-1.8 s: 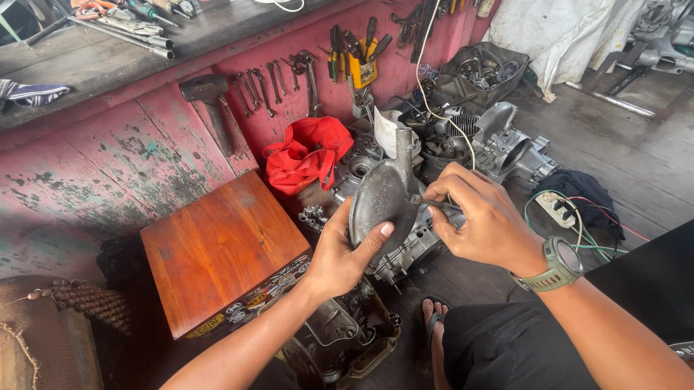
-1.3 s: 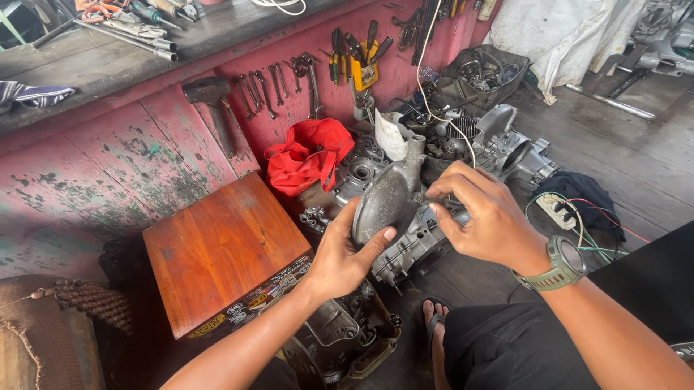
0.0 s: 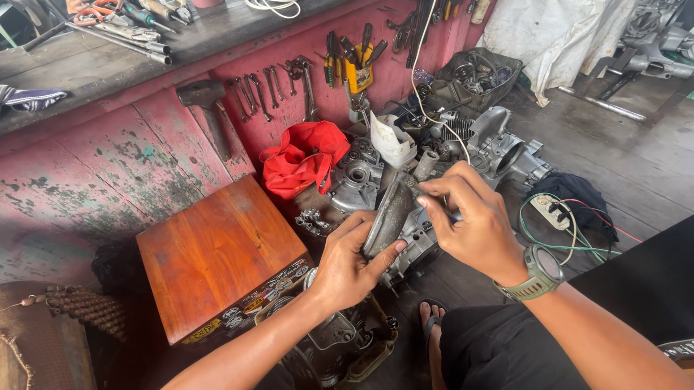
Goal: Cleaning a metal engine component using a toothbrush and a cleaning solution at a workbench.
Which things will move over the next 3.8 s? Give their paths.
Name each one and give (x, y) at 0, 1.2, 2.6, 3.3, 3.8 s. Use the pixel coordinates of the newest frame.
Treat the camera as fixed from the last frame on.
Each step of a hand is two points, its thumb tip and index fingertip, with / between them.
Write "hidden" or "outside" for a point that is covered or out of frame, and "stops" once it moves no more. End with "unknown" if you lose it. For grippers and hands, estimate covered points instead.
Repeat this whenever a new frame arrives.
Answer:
blue-handled toothbrush: (425, 192) (427, 194) (453, 169) (440, 184) (437, 187)
left hand: (403, 241)/(386, 244) (401, 239)/(383, 244) (388, 240)/(379, 234) (388, 232)/(381, 226) (385, 229)/(383, 220)
right hand: (426, 195)/(423, 186) (430, 195)/(424, 189) (455, 171)/(453, 168) (439, 187)/(439, 184) (439, 186)/(435, 184)

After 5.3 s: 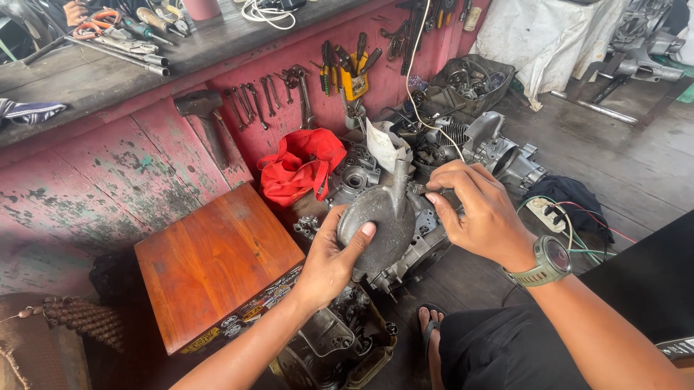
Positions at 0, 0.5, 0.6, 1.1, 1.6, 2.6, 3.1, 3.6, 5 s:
blue-handled toothbrush: (429, 190) (426, 191) (426, 191) (421, 190) (414, 202) (426, 189) (434, 182) (427, 187) (435, 191)
left hand: (370, 225)/(367, 215) (372, 221)/(370, 213) (374, 222)/(370, 213) (379, 225)/(373, 215) (381, 223)/(377, 219) (367, 225)/(370, 218) (361, 222)/(364, 214) (355, 219)/(359, 212) (349, 225)/(353, 212)
right hand: (430, 192)/(430, 188) (426, 196)/(425, 191) (425, 194)/(423, 190) (423, 196)/(422, 191) (412, 210)/(410, 200) (426, 191)/(420, 187) (437, 183)/(434, 182) (429, 188)/(424, 186) (440, 191)/(430, 191)

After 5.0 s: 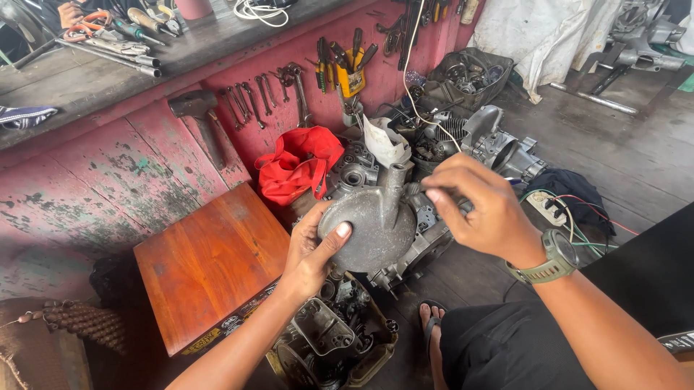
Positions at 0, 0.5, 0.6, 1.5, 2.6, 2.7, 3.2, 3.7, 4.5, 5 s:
round gray metal engine cover with spout: (370, 225) (370, 226) (370, 227) (370, 237) (372, 239) (371, 238) (366, 231) (359, 228) (374, 224) (391, 251)
blue-handled toothbrush: (427, 187) (435, 183) (430, 191) (428, 198) (420, 198) (420, 201) (414, 205) (418, 207) (409, 193) (402, 221)
left hand: (341, 223)/(346, 210) (344, 231)/(348, 217) (344, 233)/(347, 219) (336, 228)/(342, 225) (340, 220)/(349, 219) (340, 218)/(349, 217) (334, 216)/(342, 215) (326, 217)/(337, 214) (345, 222)/(352, 211) (386, 254)/(382, 225)
right hand: (432, 187)/(421, 187) (438, 183)/(429, 186) (431, 193)/(425, 199) (431, 198)/(426, 199) (424, 196)/(417, 200) (426, 199)/(418, 204) (419, 204)/(413, 210) (423, 204)/(414, 209) (419, 201)/(413, 199) (406, 216)/(410, 224)

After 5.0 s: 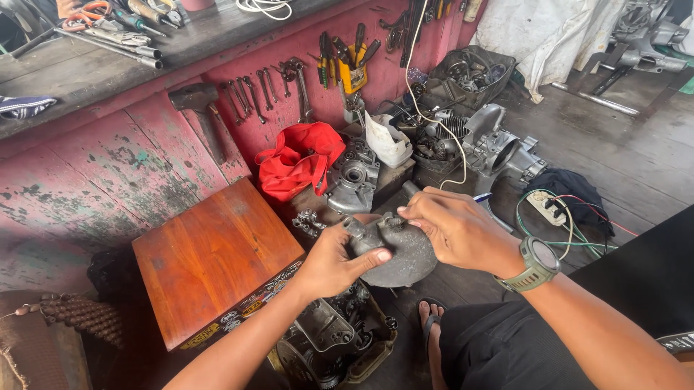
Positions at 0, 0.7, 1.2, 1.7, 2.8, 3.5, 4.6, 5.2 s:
round gray metal engine cover with spout: (395, 249) (390, 234) (383, 227) (377, 230) (374, 224) (372, 222) stops
blue-handled toothbrush: (407, 219) (414, 206) (406, 206) (399, 216) (407, 217) (394, 227) stops
left hand: (389, 252)/(386, 222) (390, 245)/(376, 230) (391, 244)/(374, 224) (390, 245)/(373, 225) (387, 244)/(369, 227) (387, 244)/(368, 227) (384, 242)/(367, 226) (377, 247)/(358, 222)
right hand: (410, 214)/(414, 222) (414, 208)/(415, 212) (417, 201)/(411, 217) (412, 209)/(405, 230) (409, 218)/(407, 232) (394, 228)/(402, 240) (394, 223)/(405, 237) (394, 222)/(403, 232)

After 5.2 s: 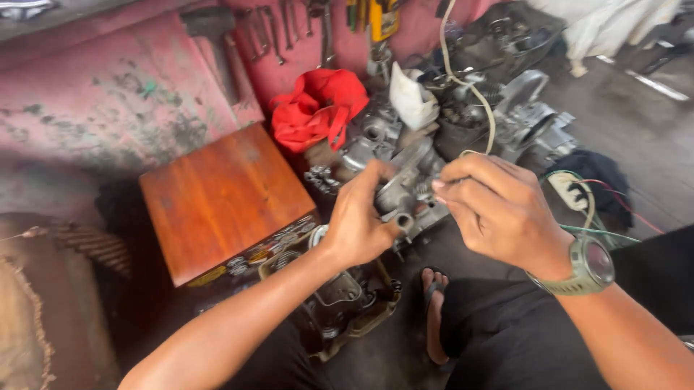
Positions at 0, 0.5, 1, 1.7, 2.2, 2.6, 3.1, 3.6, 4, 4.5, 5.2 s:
round gray metal engine cover with spout: (403, 184) (403, 183) (408, 179) (407, 180) (404, 183) (405, 185) (403, 180) (390, 162) (391, 159) (387, 153) (406, 176)
left hand: (409, 212)/(393, 183) (417, 204)/(398, 188) (417, 204)/(397, 187) (418, 208)/(400, 189) (412, 204)/(396, 187) (410, 208)/(397, 189) (405, 206)/(397, 187) (392, 205)/(393, 183) (390, 208)/(397, 181) (386, 205)/(397, 186) (413, 203)/(393, 189)
right hand: (438, 188)/(445, 200) (441, 183)/(448, 201) (438, 194)/(448, 213) (440, 189)/(442, 207) (435, 193)/(439, 209) (433, 190)/(443, 207) (438, 189)/(439, 201) (450, 180)/(451, 194) (448, 186)/(446, 201) (433, 200)/(439, 213) (442, 196)/(443, 214)

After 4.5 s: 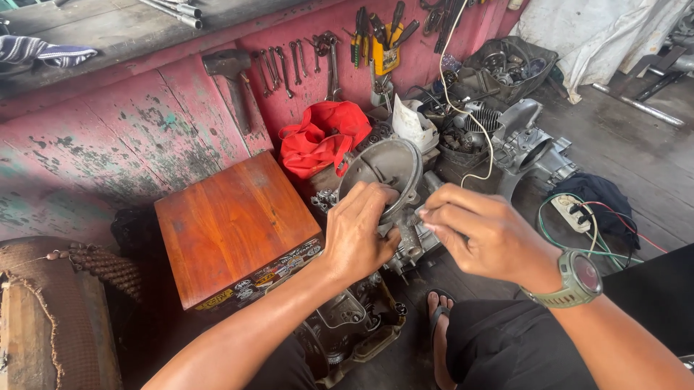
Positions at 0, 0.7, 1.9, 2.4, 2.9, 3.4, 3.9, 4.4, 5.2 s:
round gray metal engine cover with spout: (385, 178) (402, 198) (398, 198) (402, 197) (401, 205) stops
blue-handled toothbrush: (423, 217) (428, 217) (437, 197) (440, 182) (426, 199) (439, 180) (439, 181) (424, 195) (421, 195)
left hand: (385, 226)/(395, 207) (410, 223)/(391, 210) (411, 215)/(385, 208) (413, 217)/(388, 209) (415, 222)/(387, 212) (411, 218)/(386, 210) (415, 221)/(388, 212) stops
right hand: (427, 219)/(433, 232) (435, 216)/(437, 233) (440, 203)/(447, 216) (448, 183)/(449, 198) (432, 201)/(428, 215) (447, 185)/(441, 197) (441, 186)/(438, 192) (430, 199)/(430, 214) (426, 200)/(420, 207)

